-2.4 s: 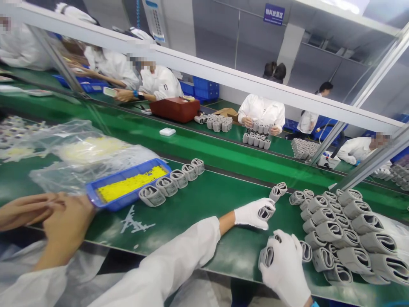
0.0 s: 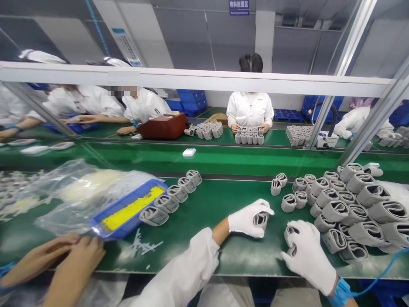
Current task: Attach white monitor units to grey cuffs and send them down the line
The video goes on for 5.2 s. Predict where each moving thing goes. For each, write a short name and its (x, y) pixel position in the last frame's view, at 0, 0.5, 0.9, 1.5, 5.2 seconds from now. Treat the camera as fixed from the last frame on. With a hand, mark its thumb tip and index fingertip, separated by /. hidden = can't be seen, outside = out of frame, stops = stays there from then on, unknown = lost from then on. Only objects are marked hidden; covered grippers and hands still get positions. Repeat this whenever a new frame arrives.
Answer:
grey rolled cuff: (291, 234) (276, 221) (252, 211) (254, 221) (250, 190)
white monitor unit: (189, 153) (189, 153) (189, 153) (189, 153) (249, 176)
grey rolled cuff: (262, 217) (213, 177) stops
grey rolled cuff: (259, 223) (209, 186) stops
pair of grey rolled cuffs: (292, 248) (274, 234) (249, 227) (242, 226) (188, 205)
left hand: (262, 239)/(273, 216) (217, 190)/(221, 184) (244, 230)/(236, 191) (249, 232)/(249, 214) (242, 177)/(241, 172)
right hand: (286, 251)/(289, 247) (267, 233)/(269, 232) (245, 215)/(243, 207) (254, 227)/(248, 215) (253, 183)/(252, 180)

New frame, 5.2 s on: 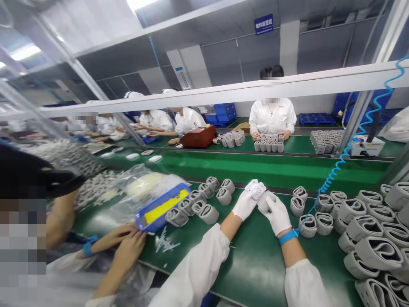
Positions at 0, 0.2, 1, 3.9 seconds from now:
grey rolled cuff: (264, 203) (263, 205) (266, 212) (260, 206)
white monitor unit: (257, 190) (251, 199) (250, 198) (255, 199)
left hand: (256, 188)/(256, 182) (251, 192)/(254, 190) (193, 213)/(209, 220) (166, 204)/(152, 214)

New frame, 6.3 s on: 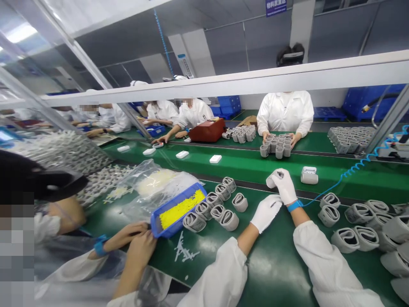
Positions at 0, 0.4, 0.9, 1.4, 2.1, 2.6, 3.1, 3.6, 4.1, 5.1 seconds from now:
grey rolled cuff: (273, 180) (290, 199) (288, 208) (288, 207) (286, 206) (293, 202) (298, 204) (298, 203) (297, 203) (289, 209)
grey rolled cuff: (240, 202) (240, 202) (240, 202) (240, 202) (240, 202) (240, 202) (240, 202) (240, 202) (240, 202) (248, 197)
pair of grey rolled cuffs: (224, 217) (224, 217) (224, 217) (224, 217) (224, 217) (224, 217) (224, 217) (224, 217) (238, 210) (238, 206)
bunch of grey rolled cuffs: (268, 146) (268, 146) (268, 146) (268, 146) (283, 160) (291, 167) (279, 215) (273, 221) stops
right hand: (271, 176)/(275, 170) (296, 186)/(291, 182) (292, 193)/(286, 190) (290, 191)/(283, 190) (288, 191)/(282, 189) (296, 188)/(290, 187) (305, 192)/(297, 188) (305, 191)/(295, 189) (303, 191)/(294, 189) (293, 198)/(291, 194)

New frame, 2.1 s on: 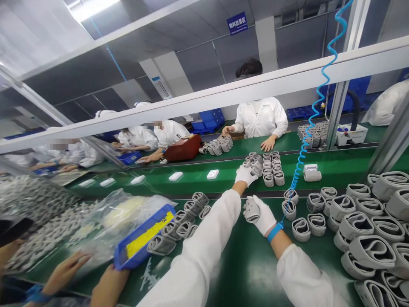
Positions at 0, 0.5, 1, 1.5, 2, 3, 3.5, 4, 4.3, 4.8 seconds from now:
grey rolled cuff: (252, 210) (260, 204) (264, 205) (264, 204) (262, 205) (254, 212) (252, 214) (238, 224) (263, 205) (254, 212)
grey rolled cuff: (206, 212) (206, 212) (206, 212) (206, 212) (206, 212) (215, 208) (205, 207) hidden hidden hidden
pair of grey rolled cuffs: (188, 230) (188, 230) (188, 230) (188, 230) (203, 224) (206, 220) (195, 218) hidden hidden hidden
bunch of grey rolled cuffs: (247, 166) (256, 171) (236, 221) (226, 228) (226, 228) (226, 228) (226, 228) (203, 226) (207, 232) (205, 227)
right hand: (253, 195)/(250, 193) (263, 190)/(258, 190) (268, 192)/(264, 190) (267, 192)/(262, 191) (266, 192)/(262, 191) (256, 201)/(258, 196) (253, 203)/(255, 199) (244, 205)/(243, 205) (269, 191)/(265, 192) (254, 197)/(253, 196)

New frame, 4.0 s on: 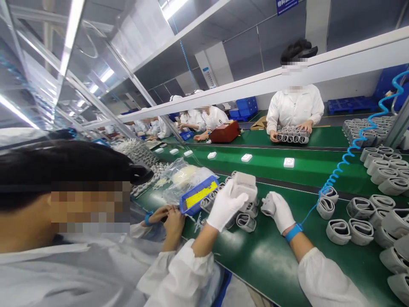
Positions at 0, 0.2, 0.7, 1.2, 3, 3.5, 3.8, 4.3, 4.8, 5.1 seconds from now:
grey rolled cuff: (269, 206) (294, 195) (286, 199) (278, 205) (297, 188) (297, 187) (296, 185) (294, 197) (290, 201) (291, 202)
white monitor unit: (247, 158) (247, 158) (247, 158) (247, 158) (286, 157) (287, 165) (287, 172) (289, 196) (280, 181) (276, 179)
left hand: (236, 203)/(232, 194) (279, 207)/(268, 200) (273, 207)/(266, 193) (271, 203)/(267, 188) (287, 160)/(284, 158) unknown
right hand: (277, 190)/(274, 190) (303, 183)/(298, 184) (288, 185)/(285, 184) (276, 192)/(273, 189) (308, 180)/(300, 180) (308, 180)/(299, 179) (305, 180)/(299, 177) (300, 191)/(293, 185) (293, 193)/(289, 189) (293, 194)/(289, 189)

